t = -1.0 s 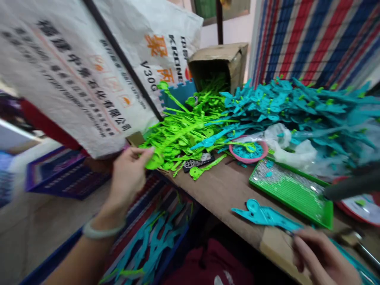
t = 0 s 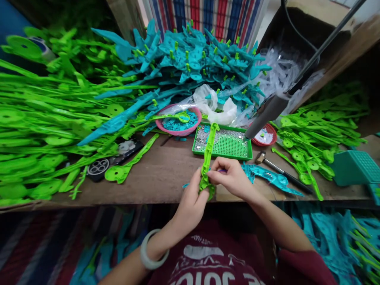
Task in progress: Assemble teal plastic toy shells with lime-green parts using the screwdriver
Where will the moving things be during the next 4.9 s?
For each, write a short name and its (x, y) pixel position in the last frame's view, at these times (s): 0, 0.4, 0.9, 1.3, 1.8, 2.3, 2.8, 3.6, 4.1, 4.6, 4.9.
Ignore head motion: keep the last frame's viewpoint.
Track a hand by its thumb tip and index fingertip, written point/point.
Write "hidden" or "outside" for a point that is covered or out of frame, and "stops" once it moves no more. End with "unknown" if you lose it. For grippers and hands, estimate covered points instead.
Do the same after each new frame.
lime-green arm with round end: (207, 158) (207, 160) (200, 162) (193, 152) (201, 154) (195, 151) (210, 156) (221, 169) (221, 170) (224, 168) (221, 170)
left hand: (206, 189)/(207, 166) (207, 179)/(208, 166) (201, 168)/(203, 176) (190, 164)/(187, 162) (196, 170)/(197, 169) (192, 166)/(195, 165) (208, 176)/(209, 157) (224, 176)/(222, 186) (226, 177)/(227, 163) (219, 179)/(227, 163) (216, 180)/(222, 165)
right hand: (206, 174)/(214, 178) (203, 174)/(212, 178) (218, 172)/(218, 170) (215, 178)/(215, 186) (231, 166)/(231, 172) (227, 174)/(223, 155) (227, 163)/(222, 165) (234, 164)/(230, 170) (233, 168)/(228, 173) (231, 172)/(228, 178) (230, 177)/(224, 176)

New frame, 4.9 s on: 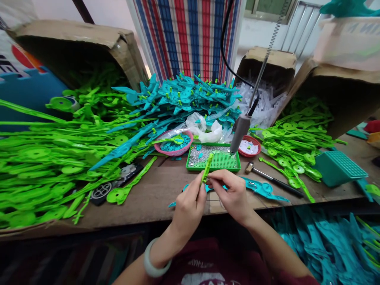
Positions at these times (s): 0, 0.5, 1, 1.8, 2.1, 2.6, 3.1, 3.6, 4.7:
teal curved toy shell: (248, 184) (248, 184) (248, 184) (248, 184) (227, 185) (231, 176) (232, 177) (230, 178) (235, 182)
lime-green arm with round end: (205, 176) (209, 180) (213, 188) (172, 191) (156, 204) (187, 184) (188, 182) (188, 186) (188, 186)
left hand: (202, 186)/(206, 172) (207, 193)/(211, 177) (207, 204)/(214, 187) (174, 182)/(179, 184) (155, 193)/(159, 194) (186, 175)/(187, 179) (190, 172)/(186, 179) (184, 184)/(182, 181) (190, 191)/(196, 193)
right hand: (212, 181)/(206, 180) (214, 184)/(210, 185) (210, 195)/(210, 189) (184, 179)/(187, 174) (212, 192)/(205, 189) (206, 185)/(203, 179) (207, 187)/(206, 190) (205, 191)/(203, 194) (209, 195)/(210, 200)

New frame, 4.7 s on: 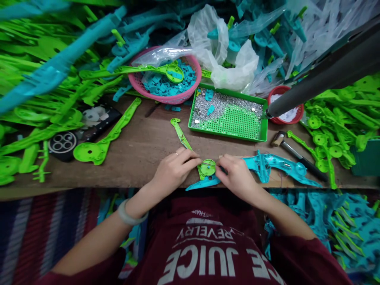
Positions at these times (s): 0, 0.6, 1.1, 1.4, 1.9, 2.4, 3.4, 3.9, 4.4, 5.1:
teal curved toy shell: (260, 164) (261, 164) (262, 163) (256, 162) (252, 164) (253, 163) (242, 164) (243, 166) (249, 167) (248, 167)
lime-green arm with round end: (190, 150) (191, 151) (190, 150) (183, 146) (181, 145) stops
left hand: (194, 161)/(201, 163) (198, 169)/(201, 167) (213, 171)/(204, 168) (206, 167)/(201, 162) (202, 169)/(207, 164) (203, 170)/(209, 166) (211, 169)/(215, 166) (212, 169)/(228, 162) (226, 168)/(230, 164) (184, 199)/(190, 191)
right hand: (217, 167)/(218, 173) (217, 167)/(218, 173) (223, 171)/(219, 170) (219, 166)/(213, 167) (216, 165)/(208, 161) (223, 165)/(217, 163) (236, 167)/(232, 163) (312, 98)/(302, 97) (373, 33)/(373, 34) (234, 189)/(236, 174)

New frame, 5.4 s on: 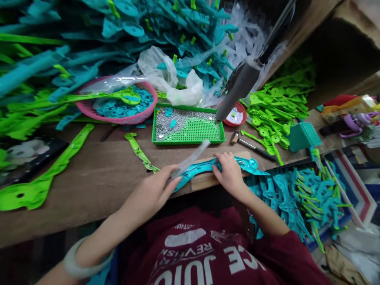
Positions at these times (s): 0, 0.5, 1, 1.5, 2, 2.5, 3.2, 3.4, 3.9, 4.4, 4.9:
teal curved toy shell: (215, 164) (214, 163) (213, 164) (207, 164) (210, 163) (208, 163) (212, 163) (212, 163) (213, 163) stops
translucent plastic blade: (189, 161) (193, 159) (191, 160) (188, 160) (189, 160) (190, 160) (190, 159) (193, 166) (208, 184) (208, 186) (205, 179)
left hand: (175, 178)/(175, 172) (183, 173)/(182, 170) (183, 173)/(181, 172) (183, 173)/(180, 172) (182, 173)/(180, 173) (182, 173)/(180, 173) (183, 173)/(180, 172) (185, 178)/(185, 172) (194, 185)/(196, 180) (197, 184)/(195, 177) (195, 182)/(193, 175)
right hand: (213, 164)/(212, 156) (217, 169)/(216, 170) (213, 165)/(214, 160) (202, 165)/(202, 165) (203, 168)/(203, 171) (207, 171)/(205, 169) (217, 169)/(211, 167) (214, 170)/(209, 169) (215, 172)/(208, 170) (218, 175)/(215, 173) (213, 174)/(213, 176)

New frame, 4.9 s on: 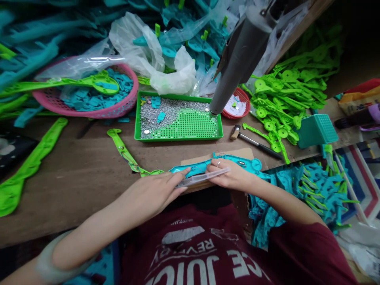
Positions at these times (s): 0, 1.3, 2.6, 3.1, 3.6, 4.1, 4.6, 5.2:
teal curved toy shell: (211, 165) (210, 168) (210, 168) (209, 171) (207, 173) (215, 165) (218, 163) (217, 159)
lime-green arm with round end: (131, 161) (127, 164) (131, 174) stops
translucent plastic blade: (202, 177) (112, 171) (143, 172) (143, 172) (143, 172) (143, 172) (143, 172) (142, 165)
lime-green arm cover with round end: hidden hidden hidden hidden hidden outside (105, 178) (109, 173)
left hand: (186, 187)/(186, 175) (105, 179)/(115, 167) (90, 152)/(63, 161) unknown
right hand: (209, 175)/(209, 176) (129, 212)/(125, 185) (163, 201)/(153, 189) unknown

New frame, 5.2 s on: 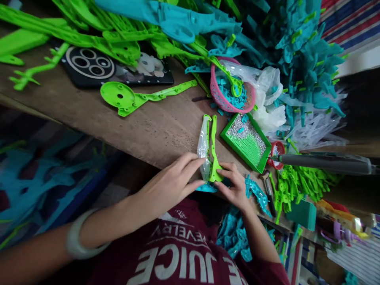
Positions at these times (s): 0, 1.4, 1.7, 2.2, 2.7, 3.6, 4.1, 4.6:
lime-green arm with round end: (208, 146) (212, 150) (212, 149) (217, 154) (216, 153) (234, 154) stops
translucent plastic blade: (202, 148) (184, 148) (181, 146) (184, 149) (187, 151) (179, 146) (170, 148) (172, 150)
lime-green arm cover with round end: (214, 149) (243, 151) (245, 153) (244, 154) (230, 151) stops
left hand: (202, 178)/(207, 161) (204, 161)/(199, 155) (202, 161)/(198, 154) (207, 162)/(201, 152) (205, 163)/(203, 153) (197, 153)/(202, 152) (184, 147)/(198, 152) (185, 149)/(200, 156)
right hand: (215, 183)/(216, 172) (231, 179)/(233, 165) (230, 178)/(232, 165) (228, 179)/(229, 166) (218, 178)/(218, 169) (219, 178)/(217, 171) stops

